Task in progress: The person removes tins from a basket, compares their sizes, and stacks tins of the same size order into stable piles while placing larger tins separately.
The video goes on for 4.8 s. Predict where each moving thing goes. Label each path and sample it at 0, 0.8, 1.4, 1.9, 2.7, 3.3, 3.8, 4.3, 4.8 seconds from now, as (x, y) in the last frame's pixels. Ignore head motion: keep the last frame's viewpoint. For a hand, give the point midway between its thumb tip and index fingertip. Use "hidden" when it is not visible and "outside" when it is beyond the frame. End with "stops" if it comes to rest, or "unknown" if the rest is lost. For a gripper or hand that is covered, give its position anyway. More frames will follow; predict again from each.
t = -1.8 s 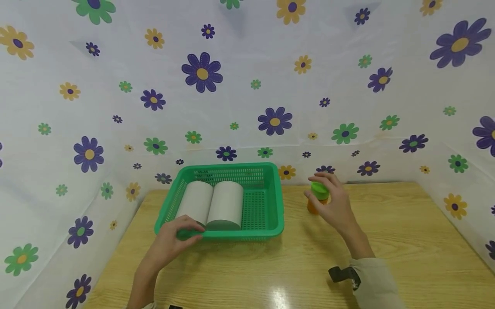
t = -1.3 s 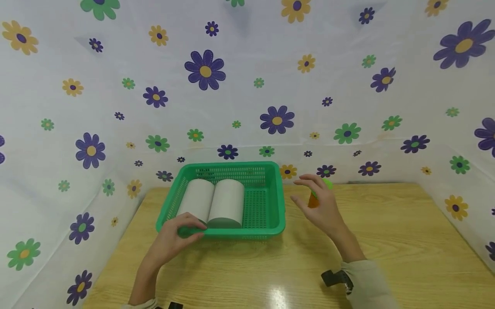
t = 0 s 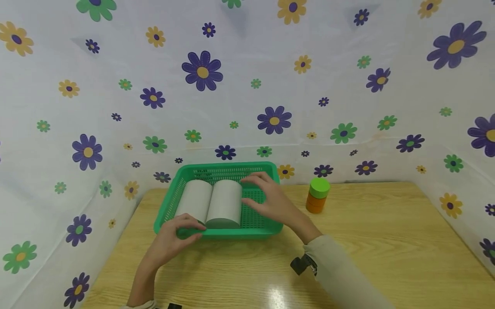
white cylindrical tin: (224, 203) (224, 203) (224, 203) (224, 203) (229, 200) (242, 184) (258, 177) (274, 179) (297, 183)
right hand: (244, 190) (229, 189) (225, 188) (224, 189) (230, 185) (245, 168) (263, 161) (281, 165) (305, 171)

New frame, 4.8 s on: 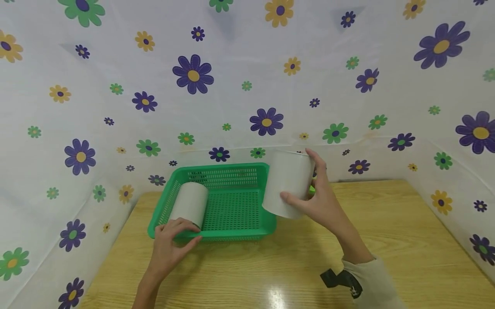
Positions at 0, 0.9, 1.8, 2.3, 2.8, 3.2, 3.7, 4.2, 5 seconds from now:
white cylindrical tin: (288, 184) (328, 181) (360, 180) (354, 192) (353, 195) (352, 195) (353, 195) (350, 191) (350, 191)
right hand: (296, 172) (336, 174) (364, 174) (354, 184) (351, 188) (352, 188) (353, 188) (350, 187) (361, 180)

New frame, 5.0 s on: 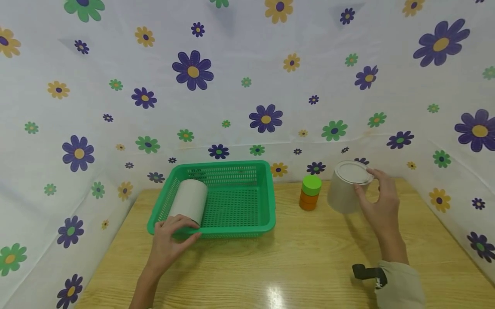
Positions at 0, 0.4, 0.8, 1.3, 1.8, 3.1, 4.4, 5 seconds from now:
right hand: (360, 177) (348, 174) (337, 175) (306, 183) (282, 195) (223, 193) (198, 188) (196, 187)

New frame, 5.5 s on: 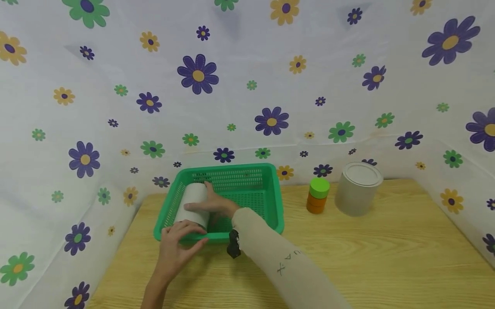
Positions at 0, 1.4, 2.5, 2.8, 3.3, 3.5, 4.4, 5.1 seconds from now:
white cylindrical tin: (193, 205) (205, 198) (230, 186) (237, 187) (258, 191) (272, 194) (329, 209) (356, 224)
right hand: (200, 191) (211, 182) (234, 172) (242, 172) (266, 177) (281, 181) (337, 202) (358, 218)

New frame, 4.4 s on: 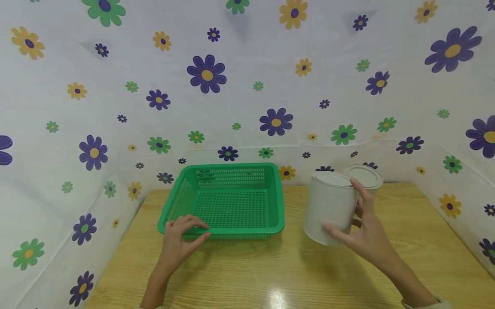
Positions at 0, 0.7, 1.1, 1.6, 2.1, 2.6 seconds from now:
white cylindrical tin: (330, 209) (356, 224) (369, 230) (378, 228) (377, 225) (376, 225)
right hand: (338, 202) (358, 218) (370, 222) (381, 223) stops

